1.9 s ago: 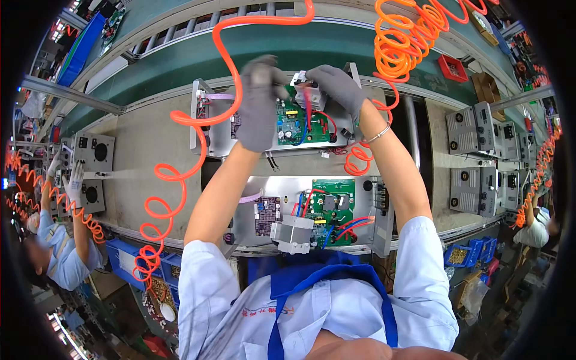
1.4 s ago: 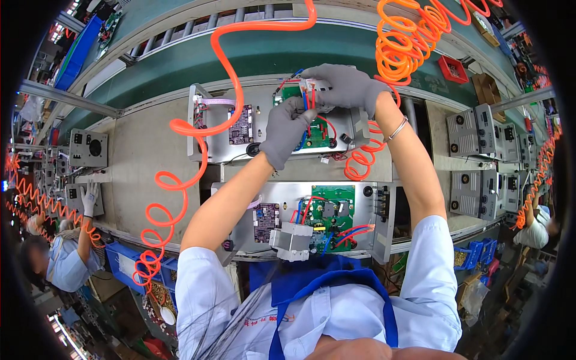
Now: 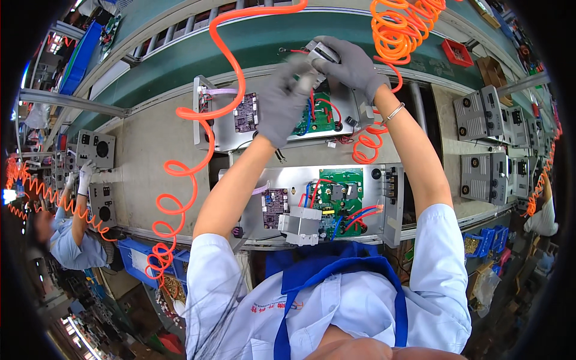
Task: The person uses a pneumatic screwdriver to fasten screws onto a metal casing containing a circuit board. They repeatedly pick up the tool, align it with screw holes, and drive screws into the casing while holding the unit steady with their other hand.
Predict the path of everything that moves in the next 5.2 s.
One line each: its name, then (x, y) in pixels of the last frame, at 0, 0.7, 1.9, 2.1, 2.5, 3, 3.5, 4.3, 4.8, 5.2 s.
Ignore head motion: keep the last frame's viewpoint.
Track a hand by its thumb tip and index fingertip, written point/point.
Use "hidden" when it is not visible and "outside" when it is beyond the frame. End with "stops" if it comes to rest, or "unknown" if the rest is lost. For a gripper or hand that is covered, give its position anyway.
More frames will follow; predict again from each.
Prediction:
gray circuit breaker: (318, 61) (319, 60) (316, 66) (314, 69) (315, 74) (310, 76) (316, 74) (319, 76) (322, 80) (320, 81)
pneumatic screwdriver with orange coiled hose: hidden hidden hidden hidden hidden hidden (418, 166) (418, 42) (418, 36) (344, 67)
red and blue wires: (311, 106) (300, 99) (302, 102) (303, 103) (305, 94) (292, 96) (306, 95) stops
left hand: (311, 79)/(307, 71) (310, 87)/(313, 93) (310, 87)/(304, 90) (320, 89)/(306, 79) (323, 95)/(306, 82) (315, 93)/(304, 90) (318, 94)/(301, 89) (319, 97)/(302, 72) (322, 100)/(304, 77) (322, 99)/(311, 84)
right hand: (319, 65)/(319, 40) (321, 60)/(326, 37) (316, 67)/(318, 44) (315, 69)/(319, 46) (333, 72)/(337, 44) (373, 194)/(378, 177) (414, 188)/(418, 171) (397, 32)/(402, 10) (416, 21)/(408, 13) (332, 78)/(340, 61)

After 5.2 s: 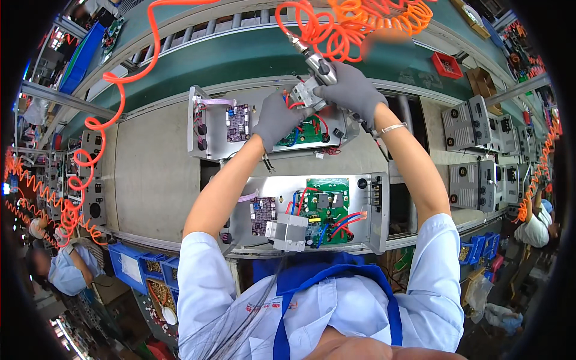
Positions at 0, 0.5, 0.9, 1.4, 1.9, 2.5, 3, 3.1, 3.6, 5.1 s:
pneumatic screwdriver with orange coiled hose: (331, 81) (333, 81) (334, 82) (330, 82) (329, 83) (330, 80) (323, 87) (326, 85) (397, 56) (325, 84)
red and blue wires: (295, 106) (295, 112) (295, 113) (293, 114) (295, 115) (301, 119) (303, 114) (303, 114) (297, 112) (294, 106)
left hand: (310, 112)/(300, 97) (282, 92)/(286, 97) (284, 86)/(290, 93) (257, 83)/(262, 85) (287, 108)/(289, 107) (295, 108)/(295, 108) (310, 120)/(291, 93) (309, 120)/(292, 97) (307, 118)/(289, 101) (306, 105)/(298, 92)
right hand: (320, 92)/(328, 75) (322, 93)/(327, 81) (322, 93)/(328, 81) (321, 93)/(329, 79) (320, 96)/(328, 82) (323, 96)/(328, 81) (316, 101)/(322, 81) (319, 99)/(325, 79) (388, 38)/(387, 28) (312, 96)/(320, 85)

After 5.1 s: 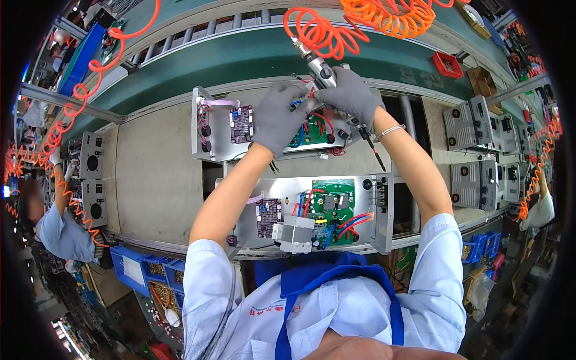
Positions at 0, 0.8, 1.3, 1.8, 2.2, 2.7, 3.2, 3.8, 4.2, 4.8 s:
gray circuit breaker: (313, 97) (317, 99) (316, 98) (315, 101) (314, 104) (314, 104) (313, 108) (319, 103) (323, 101) (324, 104)
pneumatic screwdriver with orange coiled hose: (330, 85) (339, 87) (336, 85) (336, 88) (333, 89) (329, 90) (326, 93) (346, 86) (406, 50) (406, 60)
red and blue wires: (300, 106) (301, 115) (302, 113) (302, 119) (304, 120) (305, 120) (304, 123) (306, 118) stops
left hand: (312, 105)/(304, 92) (288, 91)/(288, 95) (293, 98)/(292, 99) (291, 109)/(291, 108) (295, 110)/(296, 109) (297, 113)/(296, 114) (299, 109)/(293, 103) (317, 125)/(300, 101) stops
right hand: (318, 96)/(325, 85) (330, 99)/(337, 78) (329, 99)/(336, 79) (330, 101)/(334, 80) (328, 103)/(332, 84) (328, 104)/(330, 83) (327, 107)/(328, 86) (339, 97)/(340, 84) (396, 33)/(390, 29) (399, 42)/(395, 35)

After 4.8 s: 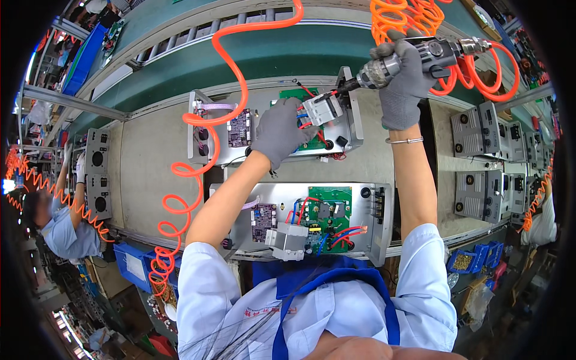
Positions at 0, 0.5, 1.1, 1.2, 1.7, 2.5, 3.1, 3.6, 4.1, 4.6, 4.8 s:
gray circuit breaker: (288, 241) (288, 241) (288, 241) (288, 241) (293, 242) (391, 231) (346, 208) (335, 207) (336, 201) (339, 200) (341, 199)
pneumatic screwdriver with orange coiled hose: (409, 63) (408, 66) (429, 69) (451, 101) hidden hidden (387, 248) stops
red and blue wires: (345, 234) (345, 234) (345, 234) (345, 234) (345, 234) (345, 234) (345, 234) (320, 235) (328, 242) (322, 233) (324, 231)
left hand: (315, 132)/(299, 105) (314, 134)/(299, 106) (316, 134)/(301, 110) (320, 134)/(306, 109) (291, 254)/(294, 198) (355, 266)/(345, 186) (268, 276)/(279, 244) (324, 235)/(321, 226) (334, 237)/(334, 225) (330, 226)/(329, 222) (332, 225)/(332, 224)
right hand: (401, 45)/(397, 37) (400, 44)/(395, 35) (429, 50)/(416, 34) (454, 81)/(437, 63) (373, 209)/(382, 201) (387, 247)/(403, 184) (336, 221)/(354, 177) (328, 213)/(342, 180) (328, 211)/(342, 179) (337, 198)/(346, 165) (338, 199)/(346, 164)

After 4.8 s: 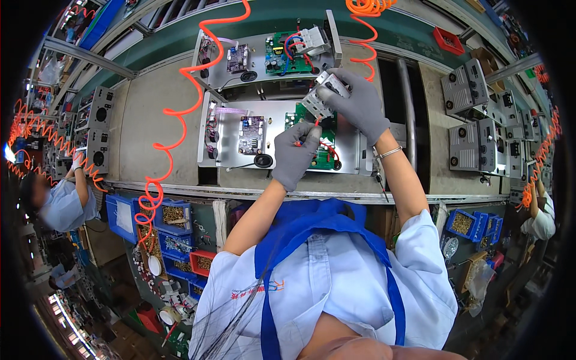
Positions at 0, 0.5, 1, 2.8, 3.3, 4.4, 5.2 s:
gray circuit breaker: (324, 95) (325, 92) (326, 95) (320, 107) (326, 108) (321, 107) (321, 113)
pneumatic screwdriver with orange coiled hose: (379, 171) (379, 171) (379, 171) (457, 85) (429, 70) (342, 94) (333, 96)
left hand: (318, 130)/(319, 132) (320, 128)/(320, 130) (322, 127)/(320, 128) (323, 132)/(303, 111) (325, 134)/(308, 116) (328, 134)/(315, 118) (303, 129)/(306, 116)
right hand: (321, 94)/(329, 72) (319, 99)/(331, 70) (320, 102)/(330, 74) (454, 68)/(449, 54) (400, 57)/(410, 34) (338, 111)/(342, 89) (331, 113)/(336, 94)

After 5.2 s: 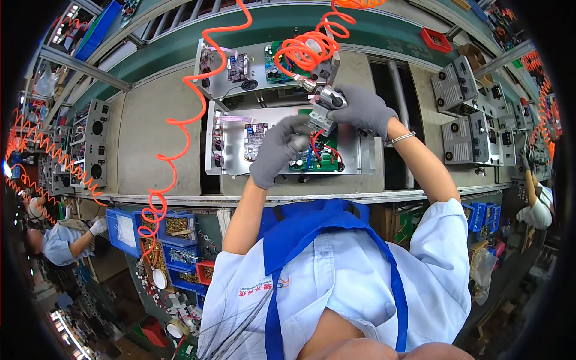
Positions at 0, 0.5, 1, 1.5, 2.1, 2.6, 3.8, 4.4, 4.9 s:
pneumatic screwdriver with orange coiled hose: (335, 100) (334, 100) (332, 101) (333, 101) (335, 101) (334, 103) (372, 57) (359, 70) (344, 97)
red and blue wires: (312, 144) (312, 146) (312, 149) (316, 143) (320, 141) (320, 140) (324, 139) (327, 140) (322, 134)
left hand: (307, 133)/(309, 121) (302, 123)/(298, 122) (297, 139)/(297, 126) (308, 140)/(305, 140) (316, 132)/(308, 131) (322, 132)/(312, 128) (332, 136)/(310, 120) (334, 137)/(313, 122) (343, 147)/(343, 137)
right hand: (333, 117)/(335, 99) (333, 117)/(336, 99) (332, 116)/(334, 98) (333, 117)/(333, 98) (332, 118)/(334, 97) (332, 118)/(336, 101) (356, 41)/(355, 30) (346, 86)/(351, 75) (337, 115)/(342, 102)

